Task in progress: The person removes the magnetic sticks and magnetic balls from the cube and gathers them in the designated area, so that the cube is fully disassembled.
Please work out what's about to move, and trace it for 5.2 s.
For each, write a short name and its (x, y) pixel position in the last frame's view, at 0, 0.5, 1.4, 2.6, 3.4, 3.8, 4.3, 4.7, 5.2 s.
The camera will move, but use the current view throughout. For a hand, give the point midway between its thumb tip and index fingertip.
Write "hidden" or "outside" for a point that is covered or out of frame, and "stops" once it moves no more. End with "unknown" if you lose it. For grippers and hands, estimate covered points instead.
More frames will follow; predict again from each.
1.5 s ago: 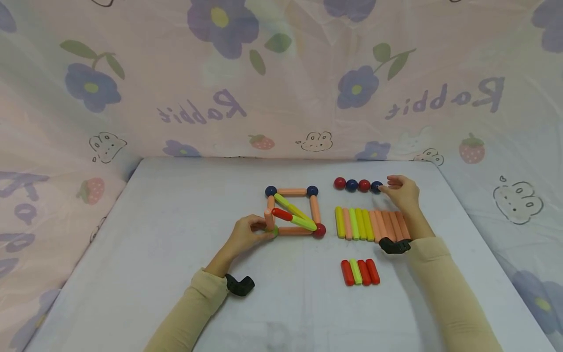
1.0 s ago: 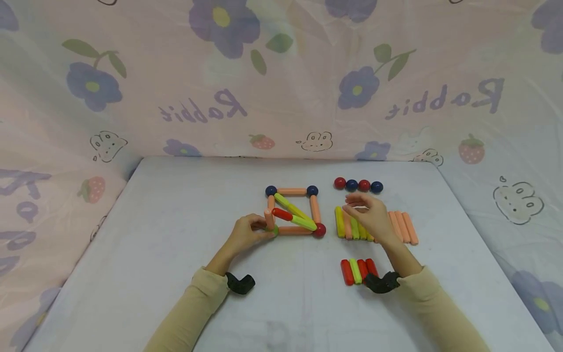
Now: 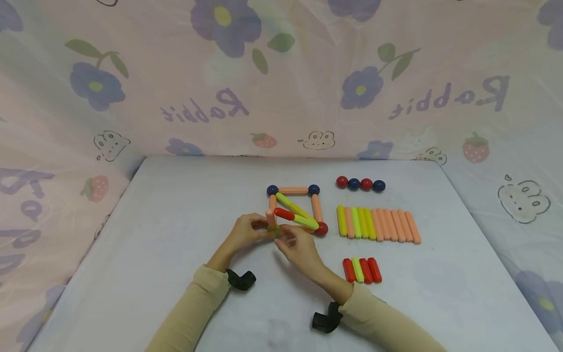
long peach magnetic stick: (271, 221) (271, 220) (267, 235) (377, 207) (423, 217) (422, 226) stops
right hand: (277, 236) (273, 228) (269, 245) (381, 222) (430, 233) (432, 243) (431, 244) (427, 235) (366, 235)

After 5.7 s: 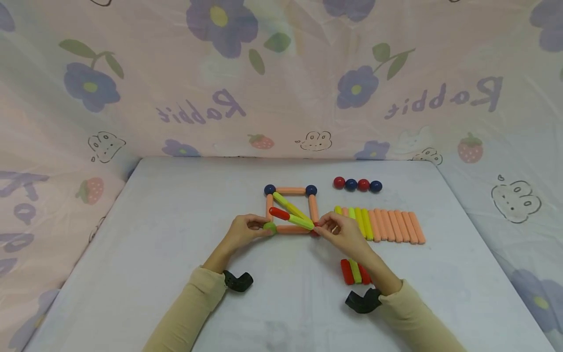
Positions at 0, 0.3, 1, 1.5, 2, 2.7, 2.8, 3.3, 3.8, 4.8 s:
short red magnetic stick: (279, 213) (279, 213) (280, 212) (280, 207) (295, 201) (349, 221) (353, 227) (376, 257) (384, 273) (381, 268)
right hand: (319, 230) (298, 222) (280, 215) (280, 210) (294, 205) (351, 224) (356, 231) (379, 261) (385, 270) (308, 226)

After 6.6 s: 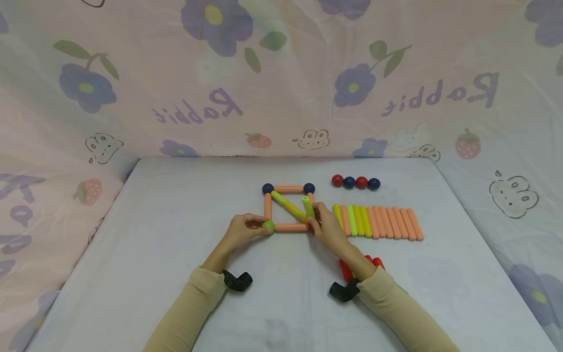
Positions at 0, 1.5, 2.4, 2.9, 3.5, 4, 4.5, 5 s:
long lime-green magnetic stick: (309, 208) (382, 252) (425, 231) (423, 224) stops
left hand: (271, 226) (271, 226) (271, 227) (271, 227) (272, 227) (289, 228) (306, 229) (307, 230)
right hand: (311, 214) (384, 256) (429, 235) (429, 225) (409, 225) (340, 230) (313, 229) (311, 229)

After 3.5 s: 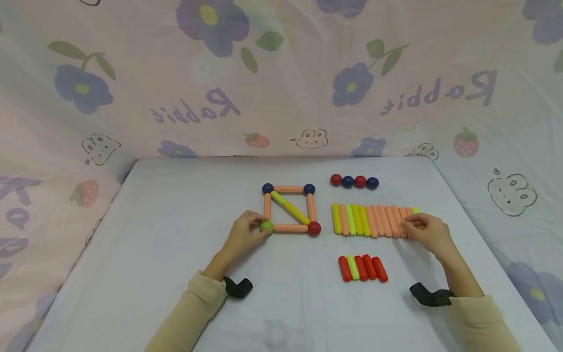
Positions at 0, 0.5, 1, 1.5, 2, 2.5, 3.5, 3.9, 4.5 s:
red magnetic ball: (314, 229) (314, 229) (314, 228) (314, 228) (312, 227) (313, 228) (389, 183) (385, 184) (385, 186)
left hand: (271, 228) (288, 228) (304, 229) (306, 230) (306, 230) (306, 230) (276, 226) (271, 228) (270, 229)
right hand: (408, 224) (339, 229) (312, 229) (310, 229) (309, 230) (311, 232) (390, 182) (389, 183) (395, 180)

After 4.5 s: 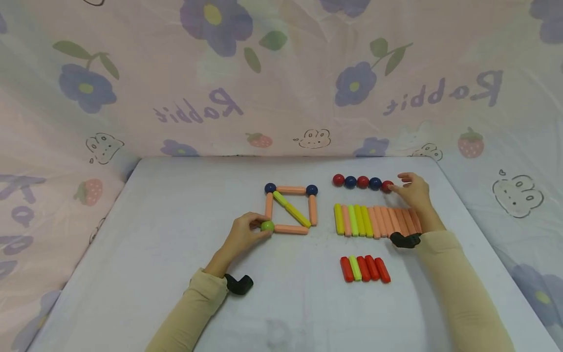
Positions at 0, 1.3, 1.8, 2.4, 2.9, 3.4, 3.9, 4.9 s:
long peach magnetic stick: (291, 229) (279, 229) (290, 221) (366, 214) (423, 218) (436, 226) stops
right hand: (398, 181) (278, 230) (284, 222) (361, 205) (420, 206) (435, 213) (437, 213) (345, 206)

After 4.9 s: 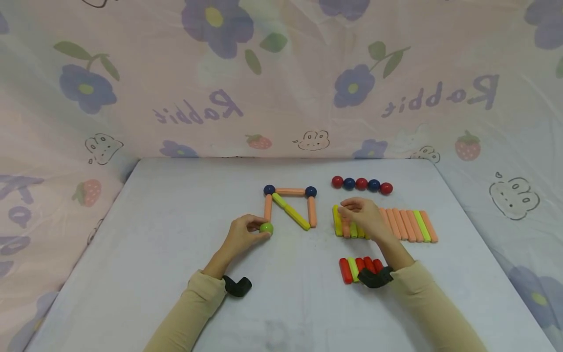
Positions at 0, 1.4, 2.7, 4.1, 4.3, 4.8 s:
long peach magnetic stick: (312, 212) (313, 212) (323, 209) (441, 225) (436, 226) (434, 226)
right hand: (343, 207) (315, 202) (320, 197) (443, 212) (439, 212) (439, 215)

